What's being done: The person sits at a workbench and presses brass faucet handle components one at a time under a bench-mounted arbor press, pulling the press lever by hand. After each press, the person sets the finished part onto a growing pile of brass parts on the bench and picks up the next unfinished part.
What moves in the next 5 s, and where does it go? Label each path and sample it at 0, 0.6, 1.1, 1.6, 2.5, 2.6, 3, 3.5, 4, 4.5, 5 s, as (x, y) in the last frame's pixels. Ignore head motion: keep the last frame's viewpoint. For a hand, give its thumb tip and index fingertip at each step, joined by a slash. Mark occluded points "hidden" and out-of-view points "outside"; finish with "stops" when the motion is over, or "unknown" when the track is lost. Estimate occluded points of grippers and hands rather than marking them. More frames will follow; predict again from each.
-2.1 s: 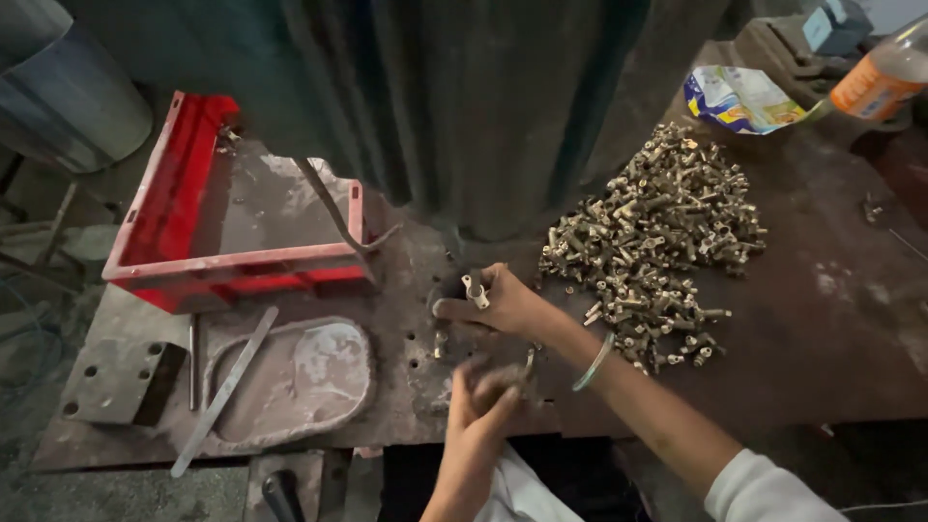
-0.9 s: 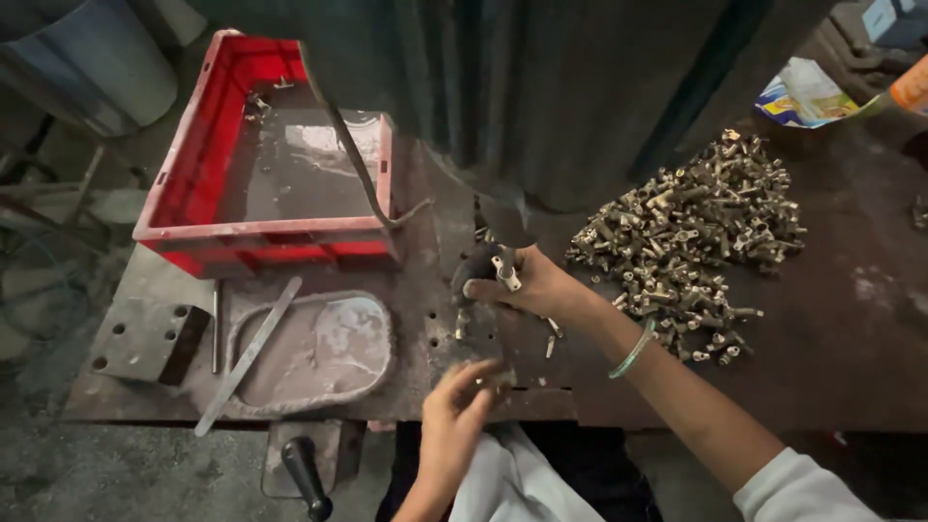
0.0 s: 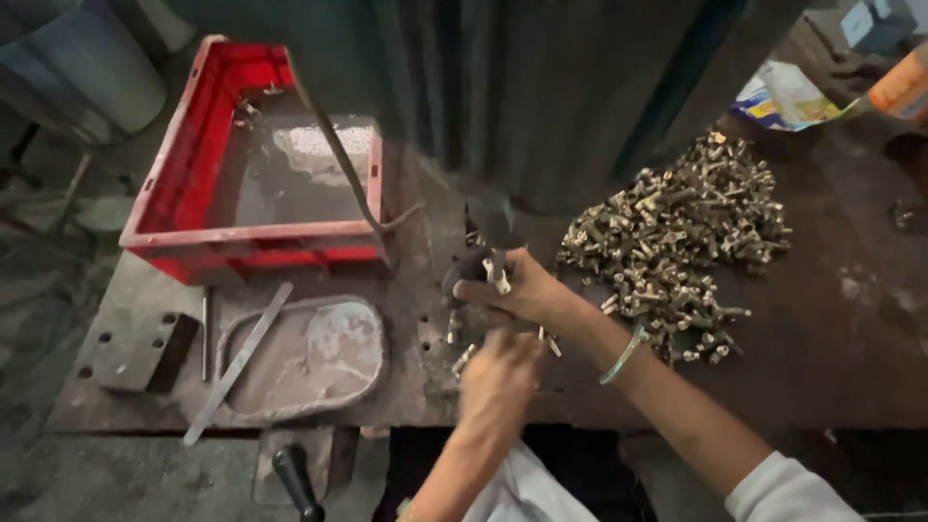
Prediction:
brass faucet handle part: (496, 274) (499, 281) (499, 284) (495, 283) (497, 279) (498, 282) (500, 280) (498, 283) (498, 278) (506, 306) (500, 304)
brass faucet handle part: (454, 328) (454, 328) (454, 328) (454, 328) (451, 343) (450, 344) (449, 352) (469, 374) (456, 386) hidden hidden
left hand: (522, 368)/(529, 344) (408, 419)/(419, 390) (347, 386)/(356, 368) (433, 408)/(428, 394) (453, 342)/(430, 327) (454, 341)/(439, 327) (442, 369)/(434, 333) (450, 384)/(446, 352) (443, 397)/(435, 370) (461, 336)/(468, 304) (433, 429)/(437, 414)
right hand: (461, 292)/(465, 291) (461, 270)/(465, 272) (460, 273)/(461, 277) (454, 275)/(456, 278) (461, 267)/(470, 284) (458, 273)/(462, 275) (458, 269)/(457, 276) (464, 269)/(465, 268) (462, 269)/(464, 273) (480, 319)/(474, 307) (523, 416)/(510, 374)

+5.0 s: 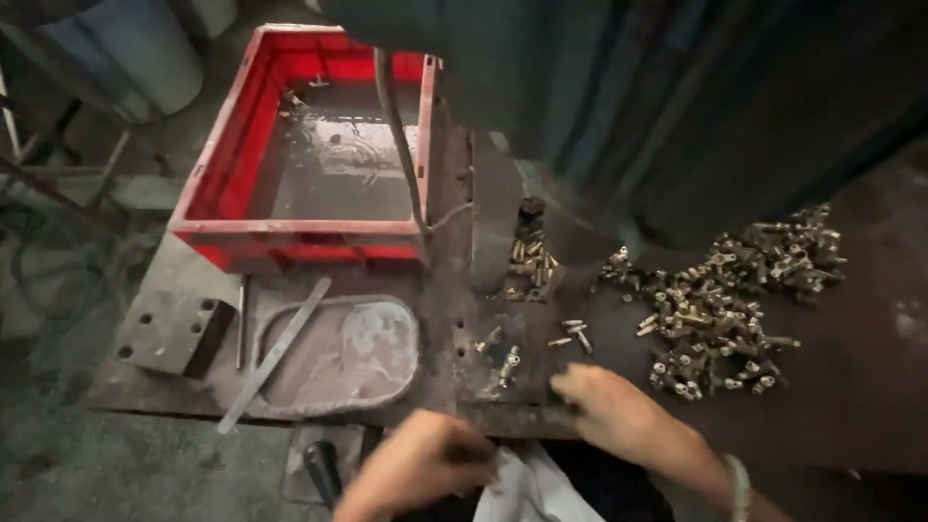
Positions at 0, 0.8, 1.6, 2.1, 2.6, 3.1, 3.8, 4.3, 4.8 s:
brass faucet handle part: (551, 316) (545, 312) (552, 293) (562, 286) (562, 285) (562, 282) (550, 296) (574, 278) (555, 291)
brass faucet handle part: hidden hidden hidden hidden (656, 333) (640, 339) (495, 349) (503, 370) (503, 370)
left hand: (479, 438)/(482, 423) (550, 332)/(534, 299) (675, 340)/(688, 315) (653, 345)/(653, 325) (646, 347)/(639, 327) (620, 351)/(626, 332) (500, 396)/(522, 369) (585, 402)/(588, 375) (385, 392)/(391, 370)
right hand: (561, 431)/(549, 387) (521, 321)/(520, 308) (523, 275)/(539, 315) (527, 272)/(536, 305) (523, 272)/(538, 306) (524, 270)/(538, 296) (514, 319)/(545, 336) (520, 301)/(542, 317) (517, 279)/(515, 285)

